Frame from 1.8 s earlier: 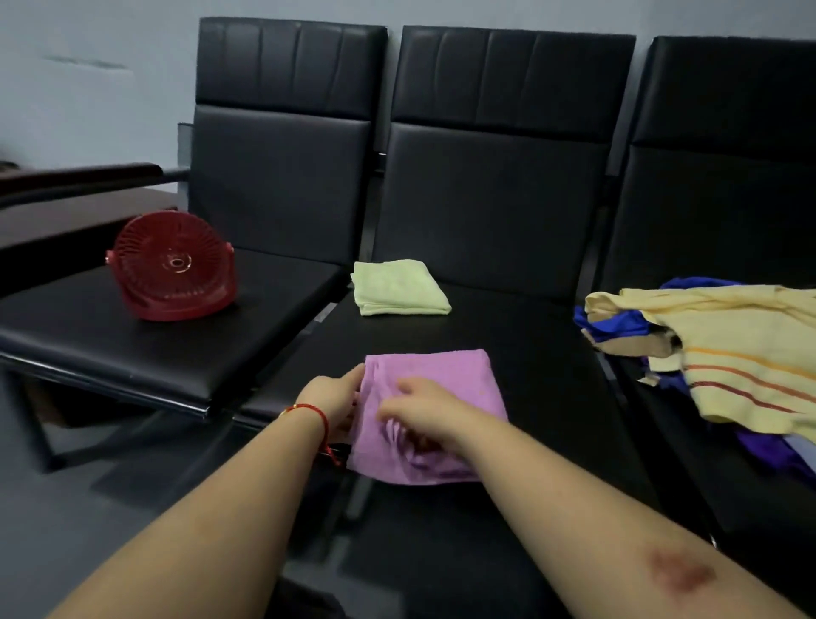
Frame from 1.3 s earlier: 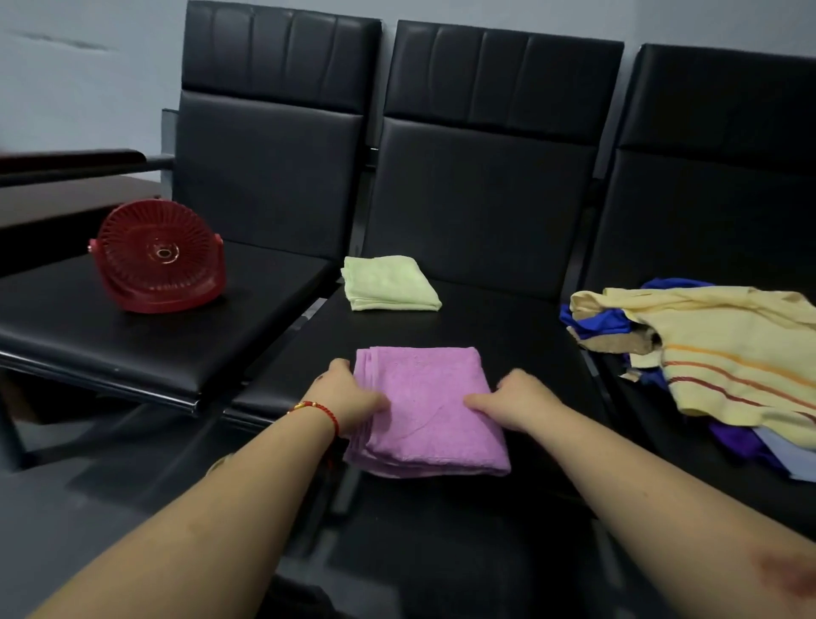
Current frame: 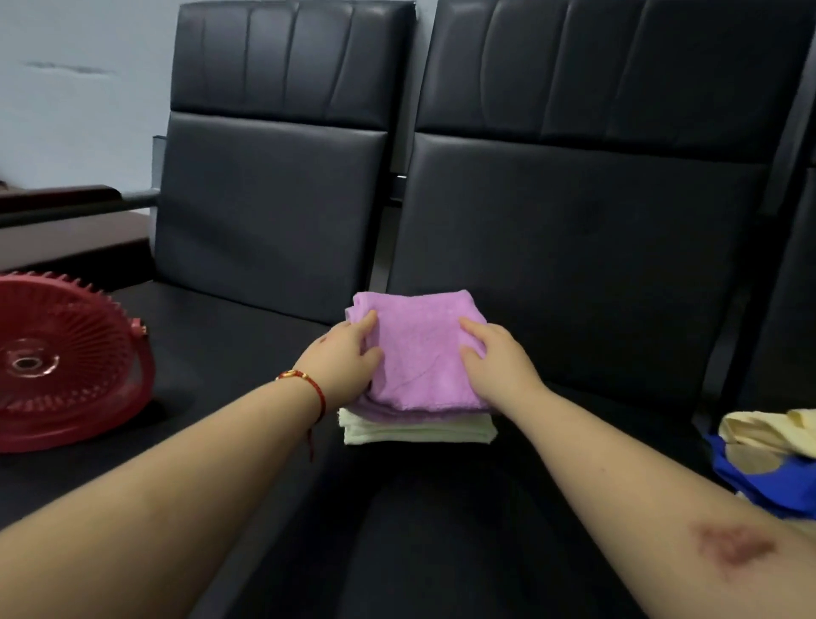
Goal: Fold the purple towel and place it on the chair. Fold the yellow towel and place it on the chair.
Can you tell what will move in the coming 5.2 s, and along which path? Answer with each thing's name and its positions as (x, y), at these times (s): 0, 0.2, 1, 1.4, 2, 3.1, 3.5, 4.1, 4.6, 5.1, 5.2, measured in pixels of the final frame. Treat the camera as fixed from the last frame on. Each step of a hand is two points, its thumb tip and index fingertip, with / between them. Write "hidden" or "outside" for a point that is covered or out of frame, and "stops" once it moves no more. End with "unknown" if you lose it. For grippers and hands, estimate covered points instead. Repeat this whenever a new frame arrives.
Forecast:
purple towel: (418, 354) (407, 377) (412, 365) stops
yellow striped towel: (775, 431) (775, 431) (775, 431) (775, 431) outside outside outside outside outside outside outside
left hand: (376, 342)/(375, 302) (376, 375)/(378, 358) (637, 479)/(614, 446) outside outside unknown
right hand: (467, 340)/(463, 310) (441, 367)/(444, 346) (725, 551)/(731, 473) outside outside unknown

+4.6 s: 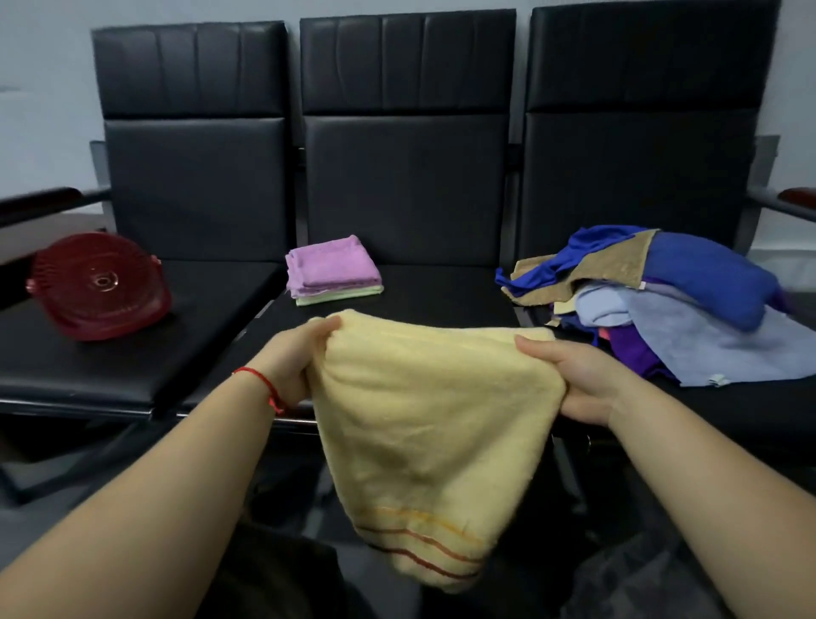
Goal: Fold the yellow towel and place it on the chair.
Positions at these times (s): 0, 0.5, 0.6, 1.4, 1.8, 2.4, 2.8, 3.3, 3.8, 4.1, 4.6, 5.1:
yellow striped towel: (431, 428) (446, 434) (440, 448) (410, 493) (377, 463) (444, 515) (420, 421) (410, 402) (409, 376) (418, 378) (407, 370) (406, 368)
left hand: (344, 320)/(353, 332) (280, 337)/(304, 298) (283, 343)/(308, 308) (271, 370)/(270, 377) (239, 329)/(247, 340) (280, 338)/(267, 362) (274, 345)/(275, 377) (359, 339)/(331, 316) (357, 308)/(346, 312) (372, 322)/(349, 323) (269, 391)/(259, 407) (298, 416)/(290, 427)
right hand: (510, 343)/(491, 351) (599, 336)/(581, 297) (605, 349)/(581, 318) (573, 462)/(589, 469) (554, 422)/(562, 424) (570, 364)/(590, 382) (548, 345)/(548, 357) (450, 330)/(482, 293) (450, 302)/(459, 313) (435, 325)/(451, 313) (508, 390)/(533, 381) (519, 396)/(520, 399)

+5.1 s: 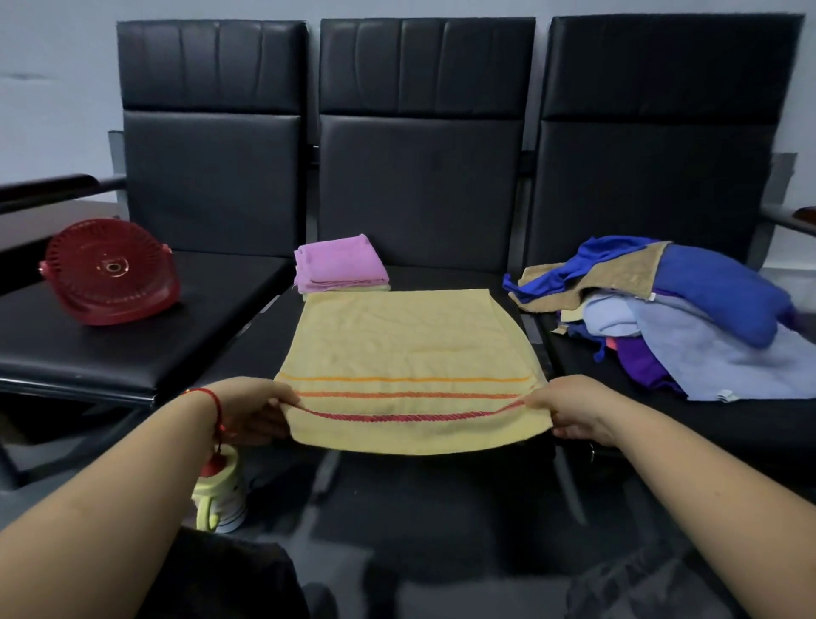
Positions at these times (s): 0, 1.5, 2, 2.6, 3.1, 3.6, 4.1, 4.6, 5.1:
yellow striped towel: (411, 368) (421, 353) (421, 357) (412, 347) (410, 348) (407, 343) (443, 316) (421, 400) (421, 400)
left hand: (300, 410)/(292, 420) (338, 413)/(341, 419) (333, 414)/(341, 421) (293, 398)/(293, 398) (297, 402)/(296, 410) (286, 384)/(296, 384) (261, 260)/(278, 244) (240, 245)/(251, 214) (294, 291)/(304, 272)
right hand: (523, 401)/(524, 405) (544, 371)/(539, 373) (548, 360)/(542, 367) (532, 357)/(542, 379) (526, 376)/(527, 382) (537, 349)/(533, 355) (617, 228)/(614, 233) (607, 213)/(608, 191) (530, 286)/(522, 283)

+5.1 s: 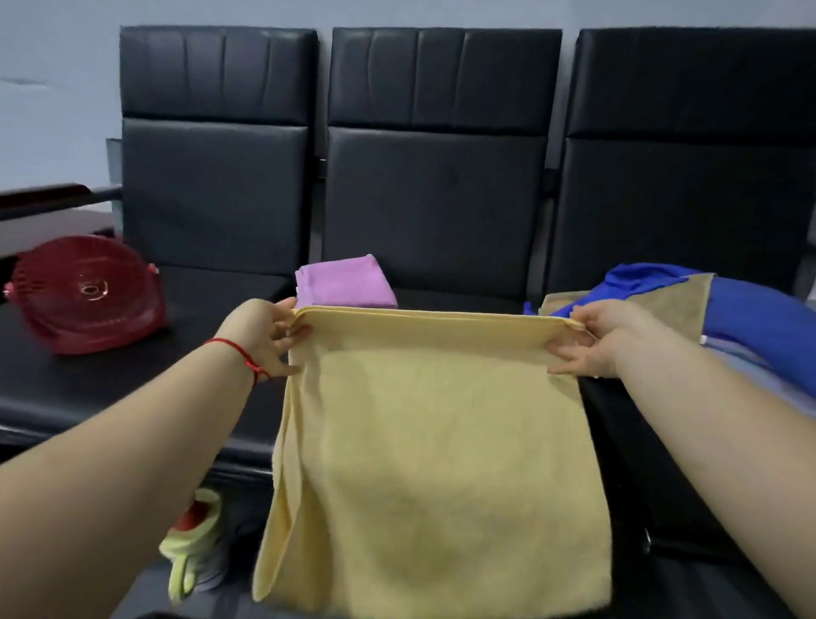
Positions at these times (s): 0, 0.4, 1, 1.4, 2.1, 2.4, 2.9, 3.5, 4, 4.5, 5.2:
yellow striped towel: (436, 459) (418, 403) (417, 398) (417, 409) (418, 412) (412, 417) (370, 410) (367, 415) (387, 421) (398, 392) (351, 278)
left hand: (292, 324)/(305, 301) (305, 290)/(309, 276) (273, 339)/(296, 329) (268, 436)/(281, 443) (289, 448)/(282, 447) (295, 448)/(286, 446) (278, 406)/(282, 441) (286, 433)/(282, 414) (301, 445)/(340, 406) (342, 388)/(339, 357) (320, 268)/(312, 250)
right hand: (566, 327)/(554, 321) (532, 297)/(527, 277) (558, 352)/(551, 339) (561, 445)/(560, 443) (556, 417)/(557, 415) (536, 366)/(539, 374) (259, 434)/(288, 440) (390, 426)/(422, 424) (419, 412)/(431, 364) (439, 375)/(423, 340) (384, 258)/(375, 237)

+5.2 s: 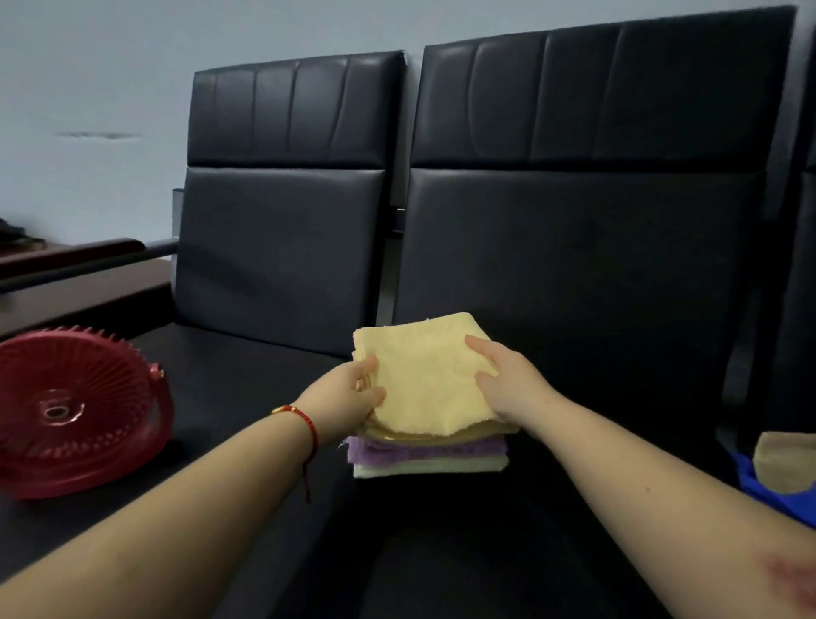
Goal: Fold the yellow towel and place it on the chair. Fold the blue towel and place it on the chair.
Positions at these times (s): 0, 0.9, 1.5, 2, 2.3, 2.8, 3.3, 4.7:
bright blue towel: (778, 500) (778, 500) (778, 500) (778, 500) outside outside outside hidden
left hand: (385, 384)/(376, 348) (635, 577)/(614, 510) outside outside outside outside outside unknown
right hand: (484, 367)/(469, 329) outside/(698, 521) outside outside outside outside outside unknown

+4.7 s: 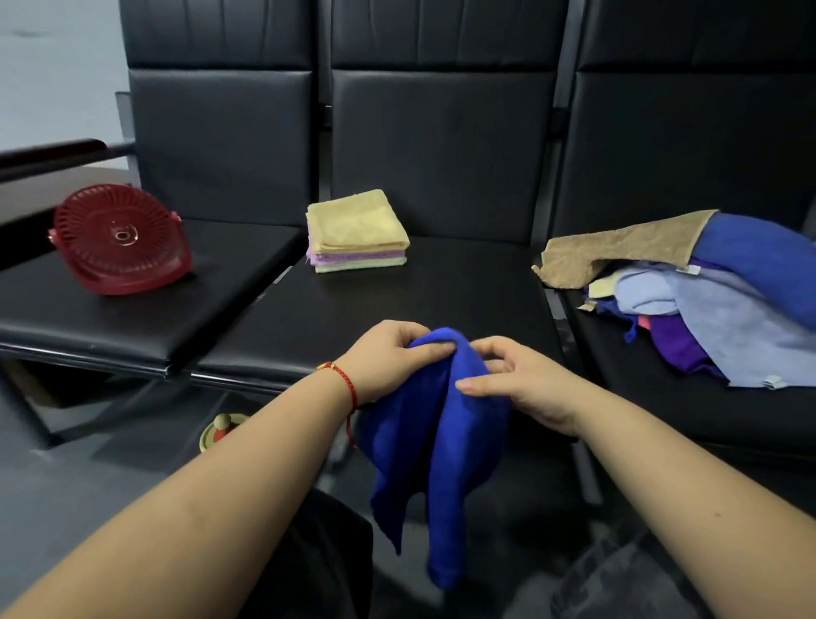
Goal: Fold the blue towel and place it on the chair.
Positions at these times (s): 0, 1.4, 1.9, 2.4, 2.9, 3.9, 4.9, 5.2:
bright blue towel: (433, 440) (475, 453) (451, 455) (410, 437) (426, 427) (421, 350) (422, 323) (422, 323)
left hand: (454, 345)/(446, 364) (409, 362)/(397, 354) (370, 335)/(383, 335) (295, 310)/(300, 304) (275, 342)/(283, 343) (355, 288)/(339, 252) (404, 398)/(405, 369) (374, 384)/(390, 360)
right hand: (458, 395)/(450, 358) (496, 379)/(510, 376) (535, 454)/(557, 454) (576, 451)/(589, 456) (594, 366)/(585, 376) (490, 293)/(506, 272) (452, 391)/(457, 356) (480, 377)/(486, 363)

